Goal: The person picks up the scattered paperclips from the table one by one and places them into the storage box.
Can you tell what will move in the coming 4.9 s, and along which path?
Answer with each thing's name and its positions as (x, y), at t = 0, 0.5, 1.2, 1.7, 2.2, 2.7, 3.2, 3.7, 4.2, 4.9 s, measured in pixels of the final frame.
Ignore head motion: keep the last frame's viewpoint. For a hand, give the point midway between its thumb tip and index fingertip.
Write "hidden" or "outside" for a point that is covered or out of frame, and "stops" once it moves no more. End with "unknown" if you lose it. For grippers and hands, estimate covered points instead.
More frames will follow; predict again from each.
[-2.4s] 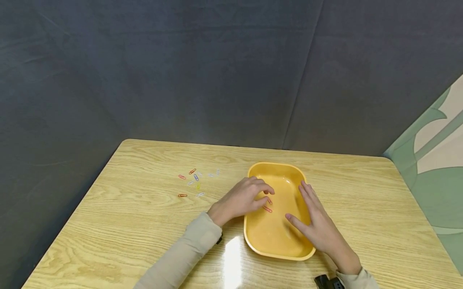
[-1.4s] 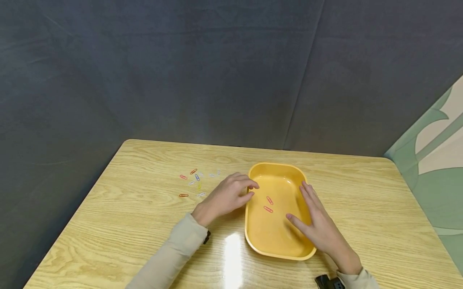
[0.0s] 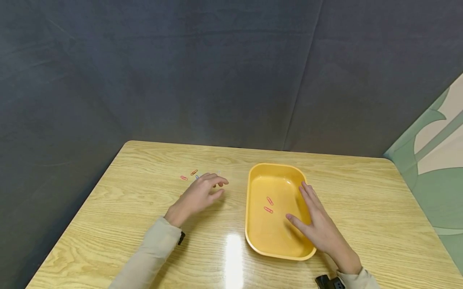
white paperclip: (202, 195) (202, 195) (202, 195) (202, 195) (202, 195) (203, 195) (204, 196) (204, 197) (205, 196) (212, 193)
left hand: (231, 187) (223, 188) (214, 191) (209, 194) (207, 197) (208, 198) (208, 198) (207, 200) (208, 198) (216, 194)

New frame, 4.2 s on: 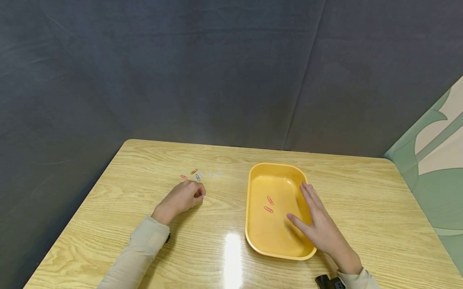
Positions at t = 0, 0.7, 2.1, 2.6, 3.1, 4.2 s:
white paperclip: (205, 196) (213, 192) (235, 188) (246, 191) (256, 194) (275, 204)
left hand: (208, 198) (216, 194) (239, 189) (251, 192) (261, 194) (279, 205)

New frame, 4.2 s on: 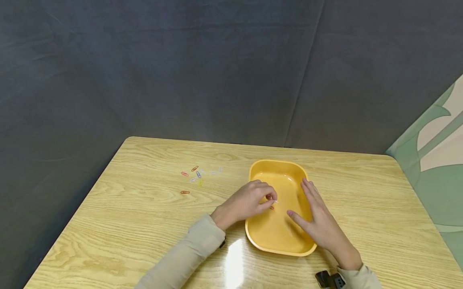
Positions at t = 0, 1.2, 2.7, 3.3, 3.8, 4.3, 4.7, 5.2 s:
white paperclip: (276, 201) (279, 209) (274, 214) stops
left hand: (280, 202) (282, 210) (282, 203) (251, 188) (237, 186) (225, 186) (217, 187) (207, 189)

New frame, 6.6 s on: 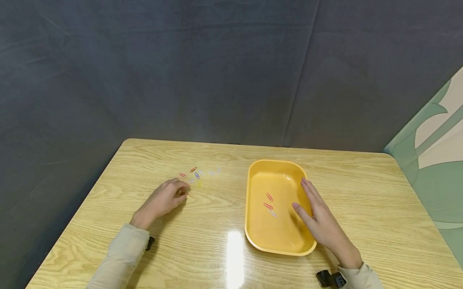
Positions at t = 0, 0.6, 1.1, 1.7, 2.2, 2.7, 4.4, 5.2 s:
dark red paperclip: (184, 193) (184, 194) (185, 195) (186, 195) (194, 194) (203, 192) (239, 188) (258, 193)
left hand: (194, 195) (189, 196) (189, 198) (190, 198) (200, 198) (209, 193) (245, 189) (263, 194)

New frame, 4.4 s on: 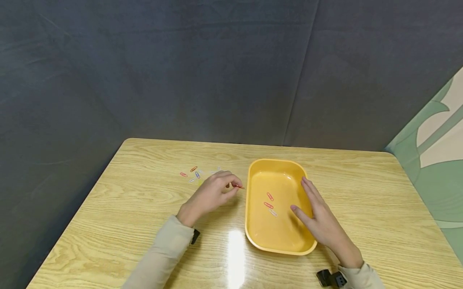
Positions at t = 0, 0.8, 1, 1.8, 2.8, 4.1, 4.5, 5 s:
dark red paperclip: (239, 187) (258, 192) (263, 194) (278, 195) (278, 201) (276, 206) stops
left hand: (245, 188) (263, 193) (268, 195) (283, 197) (282, 202) (284, 196) (276, 190) (265, 185)

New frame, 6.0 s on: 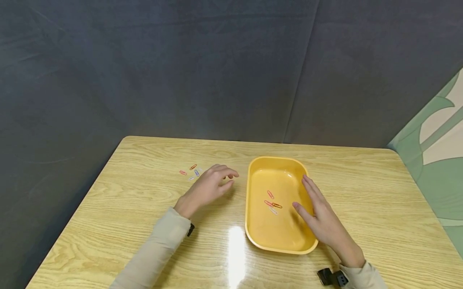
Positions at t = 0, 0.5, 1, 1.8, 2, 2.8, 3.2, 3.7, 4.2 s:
left hand: (241, 179) (228, 181) (217, 181) (208, 182) (206, 182) (207, 185) stops

